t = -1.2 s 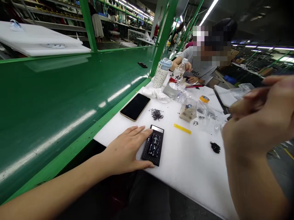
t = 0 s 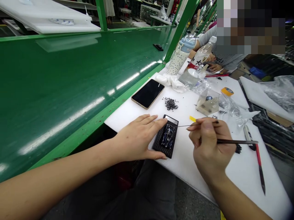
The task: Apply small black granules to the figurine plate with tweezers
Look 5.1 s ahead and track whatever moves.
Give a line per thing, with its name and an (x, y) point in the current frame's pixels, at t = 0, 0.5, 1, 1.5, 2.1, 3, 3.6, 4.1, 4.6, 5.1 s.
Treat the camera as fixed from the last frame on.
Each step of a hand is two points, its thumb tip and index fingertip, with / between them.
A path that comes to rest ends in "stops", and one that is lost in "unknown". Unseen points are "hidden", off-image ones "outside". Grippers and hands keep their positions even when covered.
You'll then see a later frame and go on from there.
black tweezers: (230, 142) (264, 88) (248, 98) (232, 155) (245, 149) (237, 95) (274, 74) (259, 81) outside (280, 166)
thin glue applicator needle: (198, 125) (233, 93) (225, 99) (200, 131) (212, 124) (221, 95) (235, 87) (221, 95) stops
left hand: (167, 161)/(166, 121) (165, 158)/(166, 123) (167, 159)/(168, 125) (166, 158)/(169, 127) (165, 157)/(171, 129) (160, 154)/(170, 126) (160, 156)/(168, 126) (159, 154)/(169, 126) (158, 152)/(171, 125) (157, 149)/(170, 125)
right hand: (207, 121)/(199, 123) (249, 86)/(241, 89) (248, 91)/(239, 94) (206, 128)/(199, 128) (226, 119)/(215, 118) (231, 96)/(228, 92) (252, 74)/(243, 79) (238, 80)/(237, 85) outside/(272, 147) (261, 155)/(263, 157)

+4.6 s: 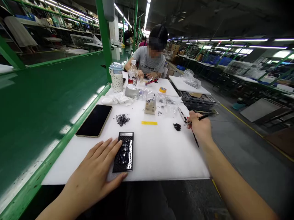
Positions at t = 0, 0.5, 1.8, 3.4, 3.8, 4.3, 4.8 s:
model car on black plate: (124, 152) (124, 152) (126, 154) (126, 154) (126, 153) (128, 154) (130, 157)
black tweezers: (200, 118) (198, 128) (120, 129) (143, 144) (158, 133) (157, 133) hidden
left hand: (123, 174)/(122, 143) (122, 171)/(122, 143) (98, 139)/(101, 147) (104, 145)/(108, 147) (131, 170)/(125, 135) (133, 171)/(125, 136) (129, 185)/(125, 137)
right hand: (190, 109)/(189, 119) (188, 127)/(191, 127) (109, 133)/(118, 130) (134, 140)/(128, 142) (154, 131)/(149, 133) (153, 132)/(148, 134) unknown

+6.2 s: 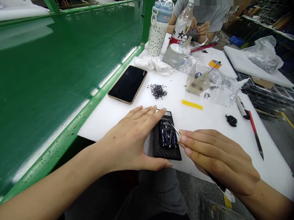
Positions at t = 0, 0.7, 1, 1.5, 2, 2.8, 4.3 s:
black tweezers: (200, 159) (199, 162) (199, 162) (199, 163) (197, 134) (196, 95) (211, 106)
left hand: (171, 172)/(164, 110) (172, 173)/(164, 109) (173, 174)/(165, 109) (173, 173)/(166, 109) (172, 172)/(164, 110) (160, 121)/(157, 106) (157, 115)/(157, 128)

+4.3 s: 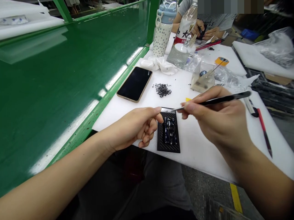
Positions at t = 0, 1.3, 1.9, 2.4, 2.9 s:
black tweezers: (210, 101) (221, 100) (212, 130) (208, 130) (209, 132)
left hand: (161, 111)/(161, 123) (158, 113)/(161, 120) (162, 122)/(161, 128) (164, 126)/(163, 131) (163, 124)/(164, 129)
right hand: (188, 104)/(200, 101) (202, 97)/(211, 100) (179, 129)/(190, 129) (177, 128)/(187, 128) (177, 130)/(187, 129)

